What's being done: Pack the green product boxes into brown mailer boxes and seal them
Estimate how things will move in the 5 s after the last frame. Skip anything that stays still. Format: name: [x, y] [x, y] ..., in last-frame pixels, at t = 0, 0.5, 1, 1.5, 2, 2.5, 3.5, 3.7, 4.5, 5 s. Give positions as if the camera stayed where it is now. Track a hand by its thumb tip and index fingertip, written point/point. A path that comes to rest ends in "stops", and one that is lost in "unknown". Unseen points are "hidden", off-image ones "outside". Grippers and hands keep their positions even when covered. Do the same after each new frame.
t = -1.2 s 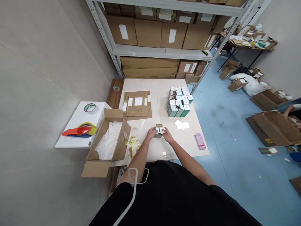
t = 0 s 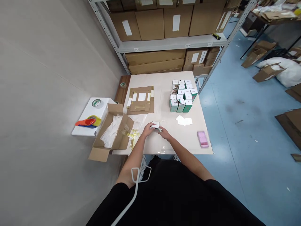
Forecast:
green and white product box: [156, 127] [156, 127] [156, 128] [155, 127] [147, 123] stops
orange and blue tape dispenser: [89, 122] [89, 122] [89, 122] [89, 122] [89, 122] [89, 122] [102, 119] [121, 118] [185, 140] [187, 141]
left hand: [154, 128]/[155, 125] [154, 129]/[155, 125] [154, 129]/[155, 125] [154, 131]/[156, 125] [143, 125]/[145, 119] [106, 125]/[101, 118] [78, 132]/[76, 129] [94, 125]/[93, 122] [154, 126]/[153, 122] [154, 126]/[154, 122]
right hand: [158, 133]/[157, 128] [158, 132]/[157, 129] [157, 132]/[157, 129] [156, 132]/[157, 125] [150, 126]/[150, 120] [120, 127]/[120, 125] [104, 125]/[103, 122] [122, 125]/[122, 122] [183, 143]/[183, 140] [174, 134]/[173, 129]

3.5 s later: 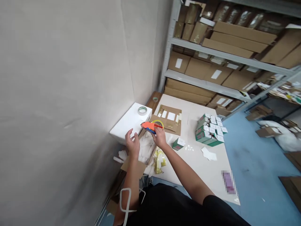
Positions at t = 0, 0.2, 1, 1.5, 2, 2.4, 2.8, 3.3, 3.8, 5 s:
orange and blue tape dispenser: [152, 127] [171, 132] [212, 175] [214, 177] stops
brown mailer box with white labels: [170, 118] [170, 118] [170, 118] [170, 118] [170, 118] [170, 118] [168, 119] [168, 120] [175, 117] [193, 132]
left hand: [135, 133]/[133, 129] [152, 132]/[150, 128] [201, 151]/[199, 146] [205, 152]/[203, 148] [179, 135]/[176, 132] [166, 113]/[165, 111] unknown
right hand: [152, 133]/[152, 130] [170, 139]/[170, 136] [210, 178]/[209, 174] [208, 165]/[206, 159] [187, 145]/[187, 138] [178, 130]/[178, 123] [173, 129]/[174, 125] [171, 134]/[173, 129] [176, 121]/[175, 123] [207, 146]/[206, 144]

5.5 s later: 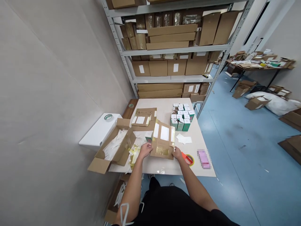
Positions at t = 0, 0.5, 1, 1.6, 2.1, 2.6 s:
brown mailer box with white labels: [163, 139] [166, 143] [168, 147] [166, 147] [164, 148] [166, 151]
left hand: [153, 149]/[152, 148] [164, 144]/[163, 145] [160, 133]/[157, 131] [157, 141]/[154, 137] [157, 147]/[152, 141] [157, 147]/[157, 143]
right hand: [171, 153]/[172, 148] [170, 155]/[169, 155] [176, 157]/[178, 161] [173, 154]/[175, 147] [170, 154]/[173, 145] [174, 152]/[177, 147]

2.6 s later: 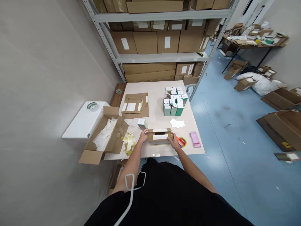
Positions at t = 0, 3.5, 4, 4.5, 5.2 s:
orange and blue tape dispenser: [182, 142] [181, 134] [170, 136] [170, 136] [164, 135]
brown mailer box with white labels: [160, 136] [164, 139] stops
left hand: [150, 134]/[150, 130] [158, 135]/[155, 132] [158, 135]/[154, 129] [160, 133]/[161, 133] [152, 134]/[153, 135]
right hand: [168, 137]/[170, 132] [179, 138]/[181, 139] [168, 140]/[170, 139] [168, 140]/[169, 138] [163, 135]/[167, 134]

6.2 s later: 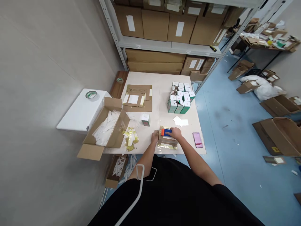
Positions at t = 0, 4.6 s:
orange and blue tape dispenser: [166, 132] [186, 141]
brown mailer box with white labels: [167, 139] [163, 132]
right hand: [165, 132]/[170, 132] [171, 137]/[171, 135]

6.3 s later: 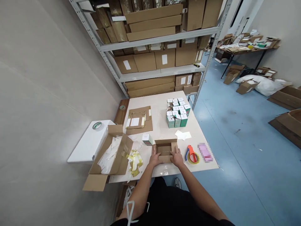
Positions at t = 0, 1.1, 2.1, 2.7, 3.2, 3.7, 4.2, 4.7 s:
brown mailer box with white labels: [166, 151] [168, 148] [137, 170] [126, 181] [127, 182] [130, 172] [143, 162] [169, 144]
piece of white packing paper: hidden hidden hidden hidden hidden [106, 154] [129, 139] [164, 148]
left hand: [164, 163]/[161, 155] [161, 160]/[163, 161] [137, 185]/[137, 184] [126, 199]/[125, 196] [127, 198]/[127, 196] [130, 189]/[131, 187] [143, 176]/[142, 175] [165, 158]/[165, 157]
right hand: [172, 159]/[170, 152] [178, 156]/[178, 149] [146, 157]/[142, 151] [116, 162]/[113, 160] unknown

